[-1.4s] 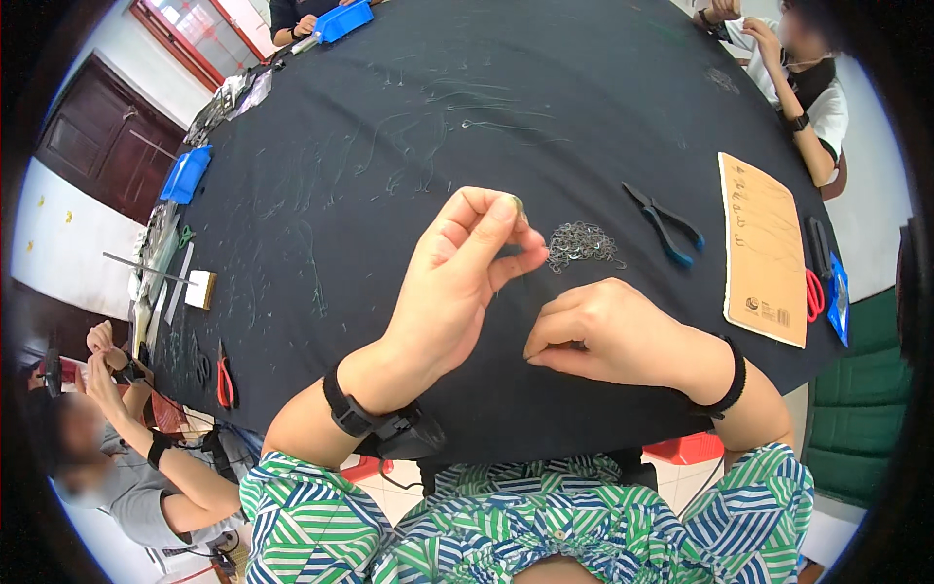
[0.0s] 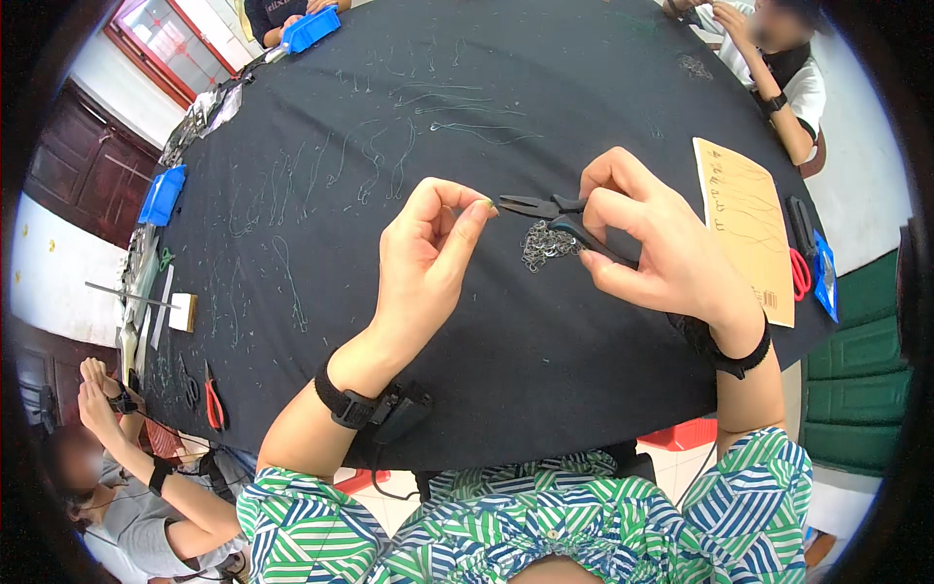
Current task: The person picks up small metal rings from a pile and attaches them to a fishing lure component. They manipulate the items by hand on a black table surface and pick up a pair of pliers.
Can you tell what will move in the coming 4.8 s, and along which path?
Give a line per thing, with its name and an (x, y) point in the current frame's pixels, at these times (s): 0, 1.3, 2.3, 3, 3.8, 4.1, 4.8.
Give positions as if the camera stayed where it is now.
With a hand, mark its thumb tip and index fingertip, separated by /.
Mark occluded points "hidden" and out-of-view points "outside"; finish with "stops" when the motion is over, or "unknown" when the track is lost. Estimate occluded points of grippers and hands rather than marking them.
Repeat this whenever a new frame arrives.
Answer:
blue-handled pliers: (566, 216) (708, 141) (633, 240) stops
green fishing line rig with hook: (495, 209) (566, 143) (527, 233) (541, 242) (536, 243) (539, 243) (530, 250)
left hand: (479, 210)/(478, 208) (454, 186)/(451, 192) (515, 244)/(511, 239) (520, 251)/(523, 238) (516, 251)/(519, 243) stops
right hand: (594, 259)/(615, 234) (711, 156)/(725, 162) (594, 235)/(595, 202) (555, 251)/(558, 251) (553, 251)/(553, 247) (555, 249)/(552, 247) (551, 259)/(554, 251)

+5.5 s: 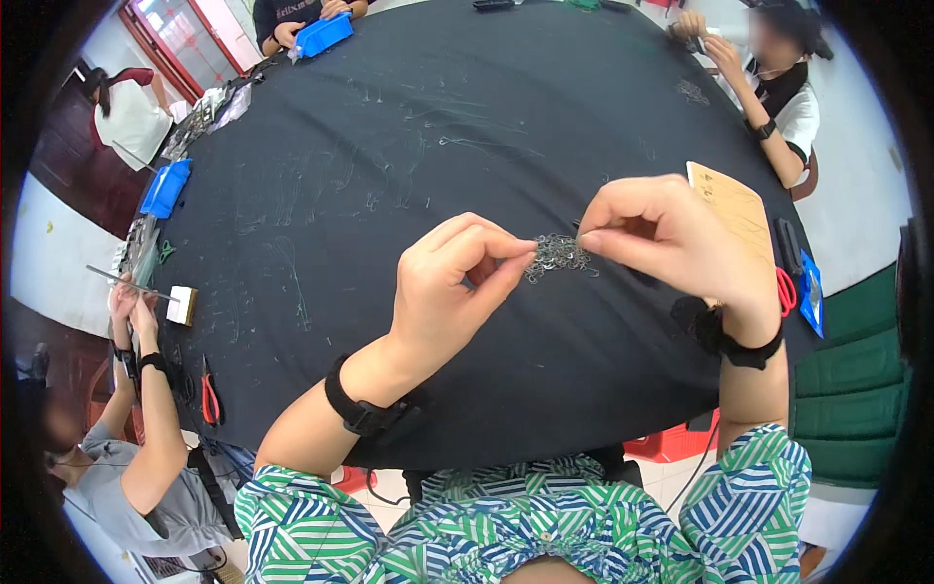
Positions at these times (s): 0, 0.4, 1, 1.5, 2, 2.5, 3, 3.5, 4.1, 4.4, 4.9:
green fishing line rig with hook: (558, 242) (556, 217) (605, 201) (607, 201) (601, 209) (495, 263) (482, 261) (490, 259) (483, 240) stops
left hand: (521, 258)/(519, 251) (504, 244)/(501, 241) (546, 241)/(545, 247) (574, 261)/(571, 265) (539, 267)/(534, 271) (485, 269)/(477, 270) (483, 277)/(472, 276) (489, 275)/(479, 275) (468, 247)/(470, 244) (473, 250)/(471, 243) (467, 249)/(463, 242)
right hand: (589, 245)/(593, 241) (613, 208)/(624, 202) (675, 173)/(695, 182) (663, 157)/(669, 170) (665, 149)/(676, 161) (507, 253)/(489, 212) (504, 257)/(495, 250) (506, 259)/(507, 246) (507, 242)/(506, 232) (496, 238)/(500, 235) (491, 241)/(486, 245)

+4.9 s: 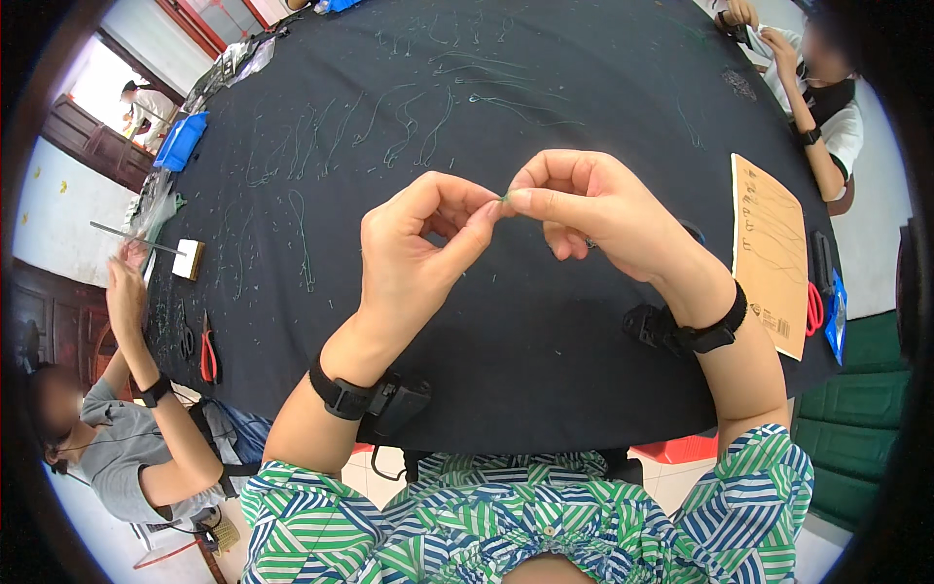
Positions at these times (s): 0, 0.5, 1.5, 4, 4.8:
green fishing line rig with hook: (504, 201) (510, 201) (530, 197) hidden hidden
left hand: (490, 209)/(487, 201) (496, 209)/(496, 209) (496, 211)/(490, 215) (488, 253)/(501, 235) (656, 506)/(697, 479)
right hand: (517, 201)/(511, 207) (527, 213)/(523, 193) (574, 187)/(581, 186) (695, 262)/(690, 238) (695, 290)/(693, 276)

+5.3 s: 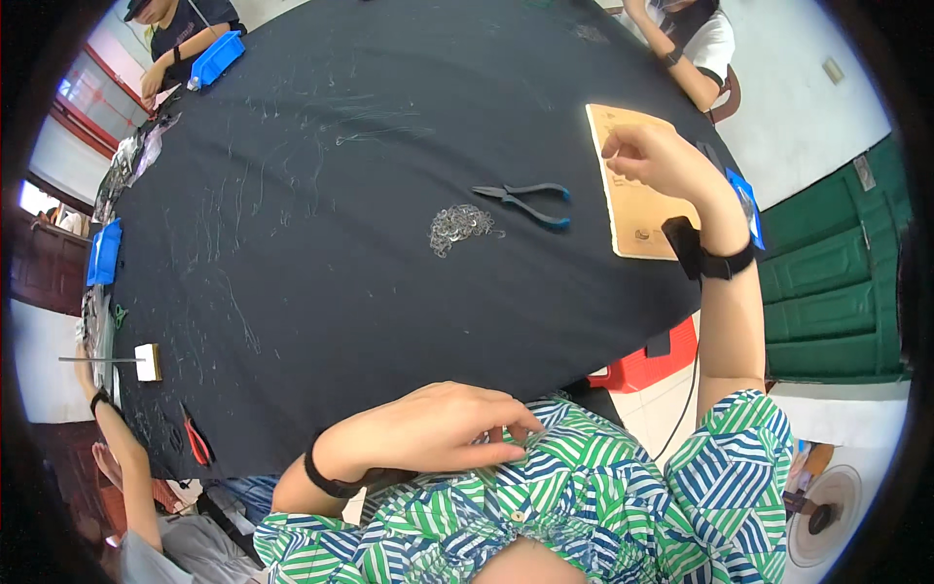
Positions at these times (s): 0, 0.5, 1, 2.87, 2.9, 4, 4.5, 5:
length of green fishing line: hidden hidden (575, 89) (445, 314) (434, 319) (495, 297) (485, 285) (488, 295)
left hand: (524, 455)/(535, 428) (475, 444)/(502, 422) (471, 440)/(497, 424) (406, 329)/(407, 329) (389, 340)/(390, 339) (483, 301)/(476, 306) (474, 293)/(468, 299) (472, 306)/(467, 305)
right hand: (611, 163)/(610, 156) (575, 90)/(578, 86) (588, 92)/(589, 88) (482, 308)/(488, 295) (482, 310)/(489, 297) (509, 300)/(514, 290) (502, 280)/(507, 269) (508, 292)/(512, 282)

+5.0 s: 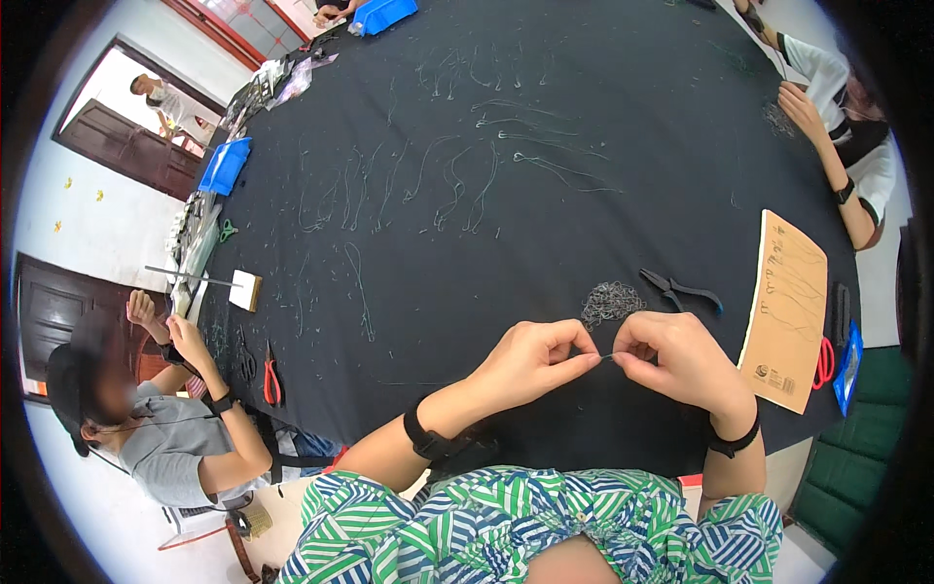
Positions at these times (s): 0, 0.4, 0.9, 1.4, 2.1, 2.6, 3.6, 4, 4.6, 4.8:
length of green fishing line: (606, 356) (560, 377) (557, 385) (554, 392) (526, 366) (522, 360) (523, 370) (534, 373) (530, 372) (526, 370)
green fishing line rig with hook: (563, 172) (563, 172) (615, 190) (577, 154) (345, 167) (316, 172) (401, 131) hidden hidden hidden
green fishing line rig with hook: (549, 143) (549, 143) (549, 143) (549, 143) (549, 143) (549, 143) (549, 143) (605, 158) (556, 90) (491, 54)
left hand: (589, 360)/(583, 357) (523, 348)/(526, 320) (607, 194)/(604, 184) (573, 150)/(565, 147) (330, 158)/(339, 158) (305, 159)/(308, 171) (398, 129)/(392, 124) (599, 158)/(599, 151) (553, 86)/(545, 80) (485, 50)/(477, 32)
right hand: (624, 361)/(629, 354) (625, 387)/(630, 380) (615, 387)/(619, 380) stops

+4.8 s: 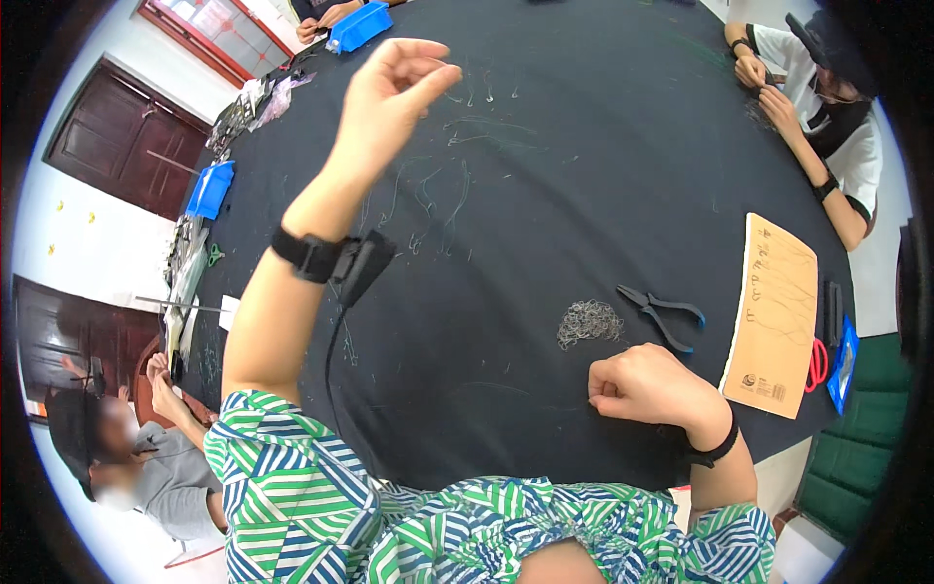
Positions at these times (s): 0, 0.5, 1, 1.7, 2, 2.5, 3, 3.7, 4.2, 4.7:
green fishing line rig with hook: (457, 76) (328, 238) (302, 107) hidden hidden hidden hidden hidden hidden hidden
green fishing line rig with hook: (493, 140) (493, 140) (493, 140) (493, 140) (553, 148) (511, 93) (375, 116) (275, 144) (328, 163) hidden
left hand: (451, 72)/(443, 53) (317, 225)/(315, 201) (291, 93)/(290, 91) (456, 157)/(449, 151) (548, 152)/(545, 145) (506, 88)/(501, 87) (373, 113)/(361, 83) (272, 134)/(268, 127) (321, 153)/(313, 150) (497, 147)/(497, 139)

